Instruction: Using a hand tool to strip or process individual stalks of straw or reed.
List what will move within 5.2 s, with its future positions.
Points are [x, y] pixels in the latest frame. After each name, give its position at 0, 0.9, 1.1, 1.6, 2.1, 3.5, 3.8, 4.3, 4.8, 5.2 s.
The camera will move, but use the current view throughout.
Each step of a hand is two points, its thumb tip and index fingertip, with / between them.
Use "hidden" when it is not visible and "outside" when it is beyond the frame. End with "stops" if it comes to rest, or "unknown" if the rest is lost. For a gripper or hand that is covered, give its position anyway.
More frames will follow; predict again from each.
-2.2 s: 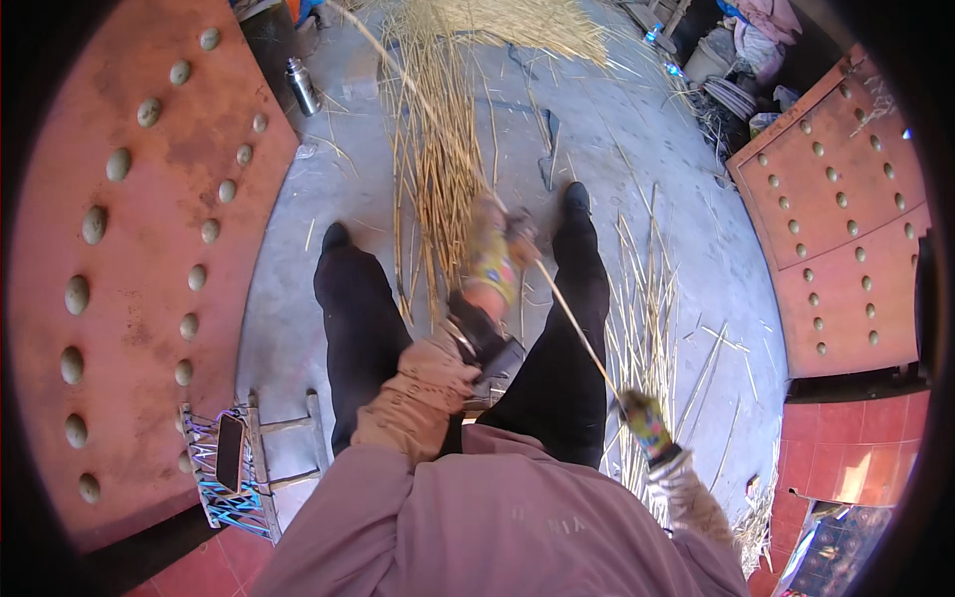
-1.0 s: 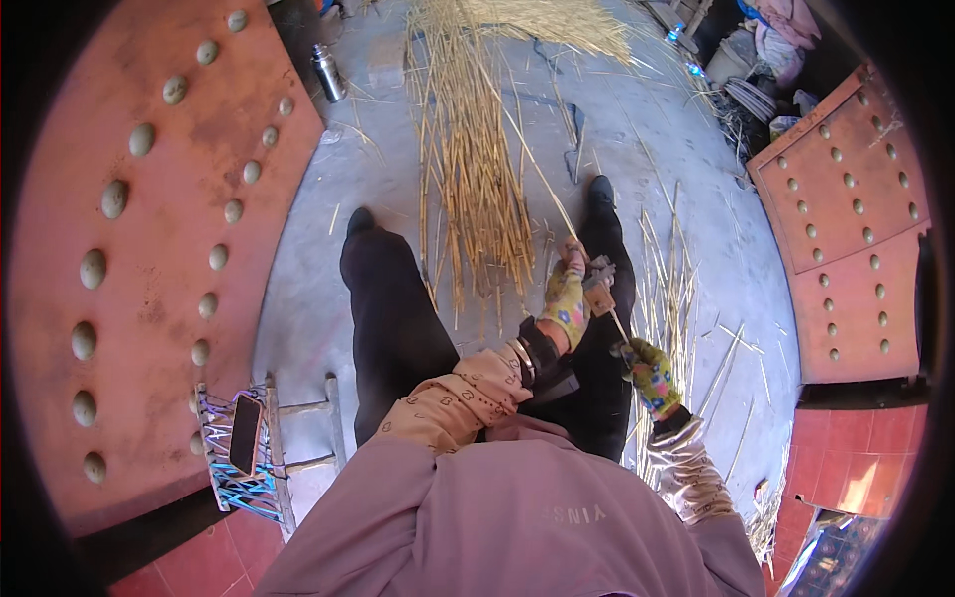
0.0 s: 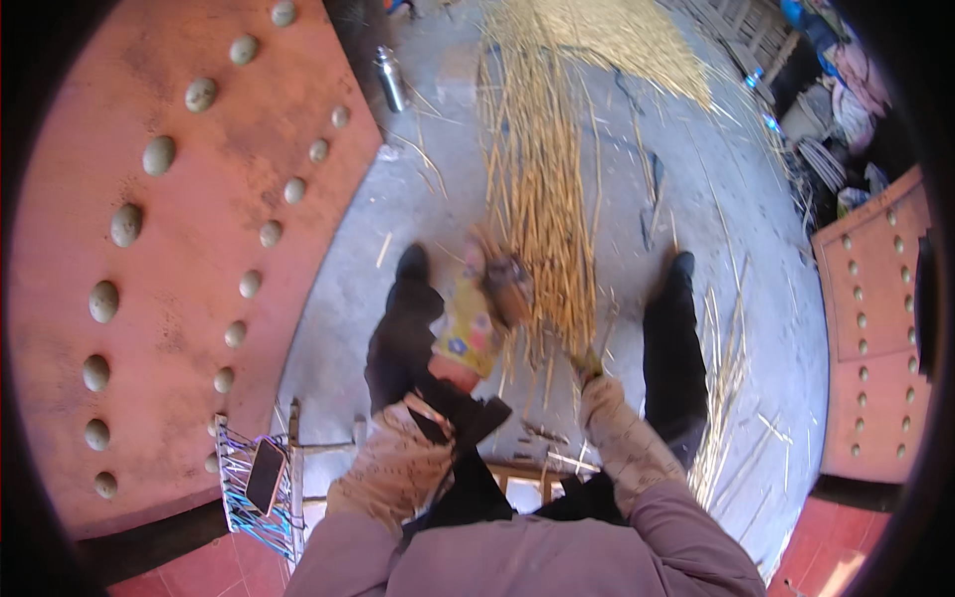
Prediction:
wooden reed stripping tool: [506, 284] [556, 377] [587, 451] [595, 469] [596, 418] [518, 269] [639, 382] [457, 246] [453, 296] [466, 303]
long reed stalk: hidden [751, 404] [772, 328] [715, 338] [659, 307] [618, 388] [657, 427] hidden hidden hidden
left hand: [477, 245]/[499, 250] [560, 333]/[571, 353] [604, 411]/[609, 432] [609, 438]/[612, 459] [609, 370]/[613, 401] [481, 242]/[510, 234] [620, 332]/[641, 335] [415, 220]/[446, 214] [424, 286]/[451, 288] [424, 275]/[463, 283]
right hand: [572, 337]/[567, 341] [762, 455]/[728, 430] [786, 319]/[774, 305] [695, 347]/[671, 357] [658, 338]/[627, 321] [677, 483]/[672, 482] [659, 456]/[652, 453] [729, 425]/[743, 400] [468, 352]/[473, 346] [492, 356]/[496, 356]

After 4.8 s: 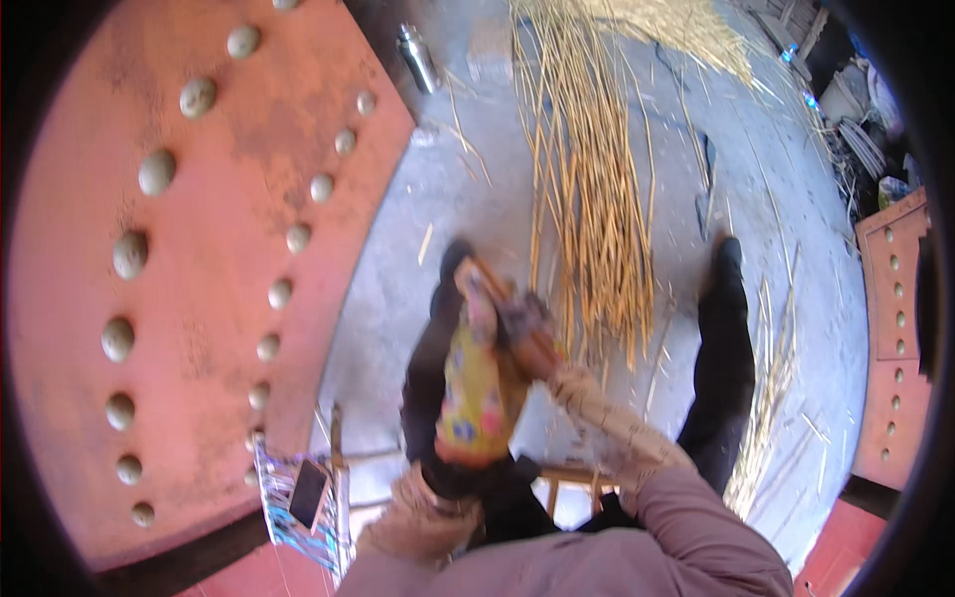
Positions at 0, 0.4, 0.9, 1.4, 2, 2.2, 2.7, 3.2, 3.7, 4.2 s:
wooden reed stripping tool: [519, 322] [538, 336] [568, 354] [633, 492] [590, 520] [605, 510] [624, 524] [710, 391] [780, 401] [778, 397]
long reed stalk: hidden hidden hidden [679, 305] [657, 269] [708, 309] [746, 306] [730, 261] [780, 270] [771, 288]
left hand: [484, 312]/[515, 310] [485, 303]/[530, 304] [548, 308]/[573, 323] [637, 458]/[665, 451] [588, 481]/[610, 490] [607, 473]/[627, 472] [636, 488]/[641, 496] [725, 365]/[732, 375] [769, 354]/[778, 361] [776, 364]/[777, 362]
right hand: [518, 346]/[524, 339] [544, 350]/[548, 349] [619, 307]/[605, 304] [674, 296]/[651, 284] [652, 262]/[631, 281] [698, 296]/[660, 321] [757, 202]/[751, 220] [766, 392]/[751, 360] [749, 470]/[741, 466] [744, 486]/[747, 470]

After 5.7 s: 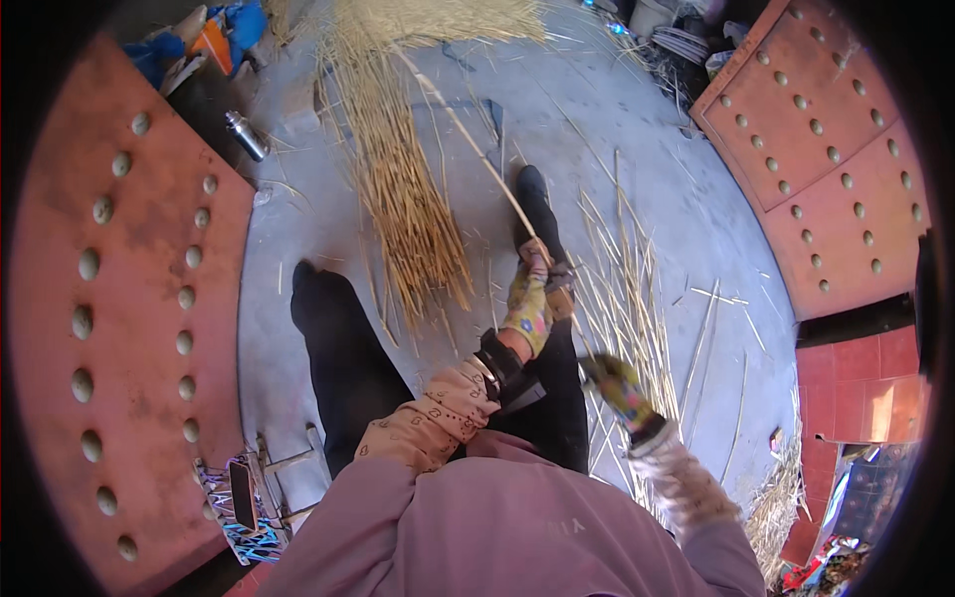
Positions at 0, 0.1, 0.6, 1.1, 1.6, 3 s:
wooden reed stripping tool: [558, 285] [558, 276] [560, 279] [363, 209] [306, 251] [318, 268]
long reed stalk: [531, 233] [531, 219] [567, 289] [573, 330] hidden hidden
left hand: [538, 251]/[551, 255] [532, 242]/[539, 244] [541, 242]/[555, 249] [340, 200]/[365, 195] [283, 234]/[303, 235] [289, 256]/[323, 259]
right hand: [596, 371]/[590, 376] [580, 350]/[576, 354] [610, 408]/[608, 389] [642, 397]/[635, 400] [428, 217]/[412, 212] [399, 304]/[402, 296]

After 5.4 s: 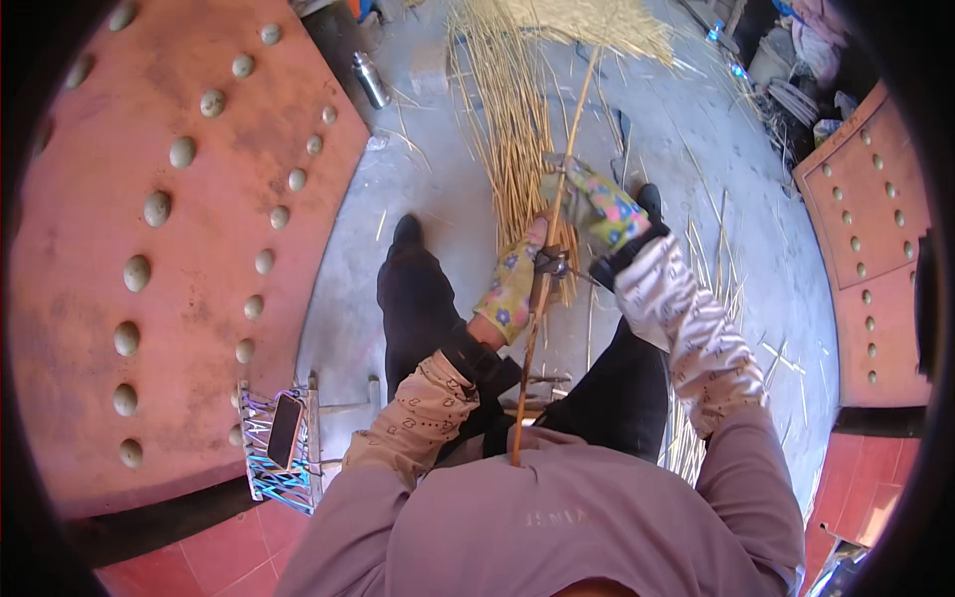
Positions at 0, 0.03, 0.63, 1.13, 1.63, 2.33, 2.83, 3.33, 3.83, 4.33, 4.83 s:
wooden reed stripping tool: [548, 269] [553, 260] [626, 234] [665, 274] [618, 254] [647, 263] [690, 313] [449, 161] [474, 207] [468, 214] [518, 264]
long reed stalk: [561, 187] [564, 178] [592, 168] [641, 213] [619, 266] [652, 290] [688, 282] hidden hidden hidden hidden
left hand: [552, 259]/[555, 260] [559, 260]/[555, 251] [608, 197]/[626, 212] [652, 239]/[661, 250] [596, 214]/[612, 226] [631, 228]/[644, 247] [683, 273]/[685, 278] [410, 141]/[432, 137] [449, 182]/[470, 187] [445, 190]/[472, 201] [501, 216]/[526, 235]
right hand: [584, 168]/[562, 162] [591, 170]/[567, 163] [665, 357]/[659, 354] [688, 418]/[693, 396] [688, 505]/[688, 508] [674, 488]/[671, 486] [690, 366]/[684, 363] [718, 480]/[721, 473] [574, 185]/[564, 181] [522, 241]/[525, 234] [556, 298]/[536, 288]

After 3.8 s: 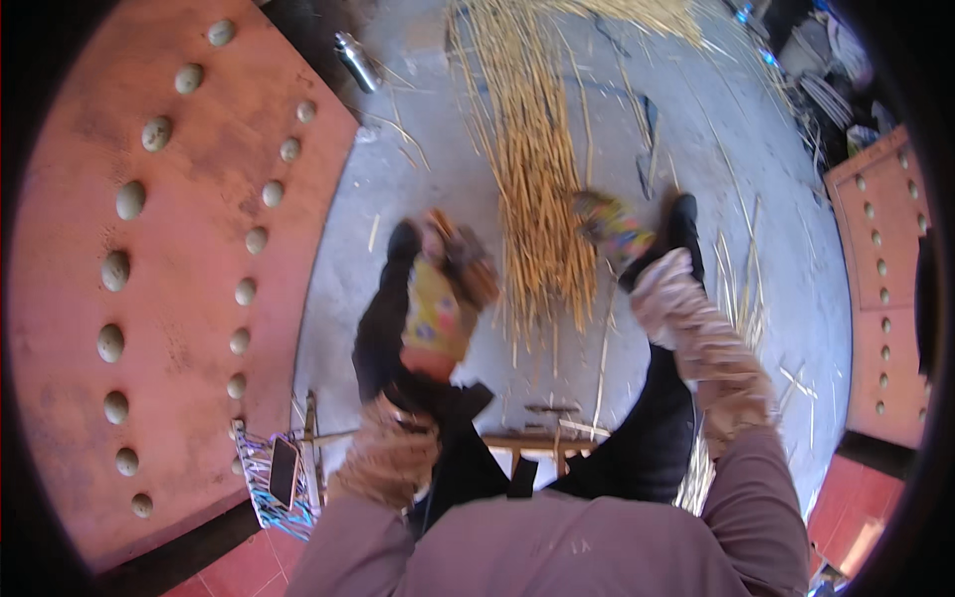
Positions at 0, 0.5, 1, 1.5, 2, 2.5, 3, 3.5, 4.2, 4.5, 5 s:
wooden reed stripping tool: [466, 263] [455, 284] [522, 342] [579, 431] [555, 469] [597, 479] [637, 371] [643, 301] [596, 293] [684, 372] [515, 263]
long reed stalk: hidden hidden hidden [712, 242] [763, 248] [748, 317] [645, 264] [602, 223] [625, 323] [686, 391] [691, 375]
left hand: [430, 232]/[459, 233] [422, 254]/[462, 256] [500, 282]/[533, 301] [592, 397]/[598, 409] [566, 438]/[585, 438] [619, 437]/[630, 452] [638, 323]/[643, 322] [627, 269]/[641, 271] [559, 257]/[589, 263] [668, 337]/[677, 332] [464, 236]/[502, 230]
right hand: [593, 200]/[580, 191] [530, 249]/[533, 240] [567, 364]/[544, 345] [730, 272]/[684, 249] [820, 198]/[805, 185] [766, 264]/[748, 251] [661, 376]/[644, 363] [711, 482]/[709, 480] [715, 488]/[712, 488] [699, 444]/[689, 431] [706, 493]/[705, 487]

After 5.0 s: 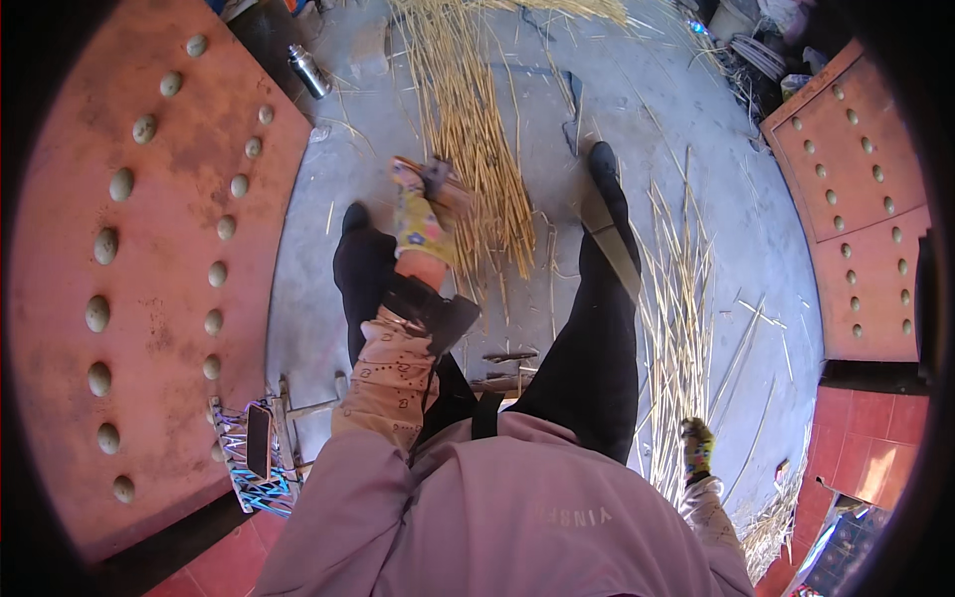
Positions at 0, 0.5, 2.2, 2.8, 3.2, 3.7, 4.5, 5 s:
wooden reed stripping tool: [442, 187] [418, 200] [496, 362] [501, 370] [499, 253] [571, 230] [581, 226] [617, 266]
long reed stalk: hidden hidden [551, 170] [586, 182] [488, 157] [505, 131] [545, 174] [602, 234]
left hand: [398, 167]/[430, 163] [384, 178]/[413, 183] [496, 313]/[526, 329] [505, 318]/[533, 330] [475, 210]/[503, 228] [529, 184]/[549, 192] [555, 191]/[573, 202] [590, 228]/[607, 237]
right hand: [685, 425]/[683, 419] [533, 208]/[522, 199] [577, 137]/[541, 153] [605, 122]/[590, 133] [571, 200]/[545, 198] [610, 296]/[604, 301] [668, 361]/[664, 349] [641, 328]/[633, 322]

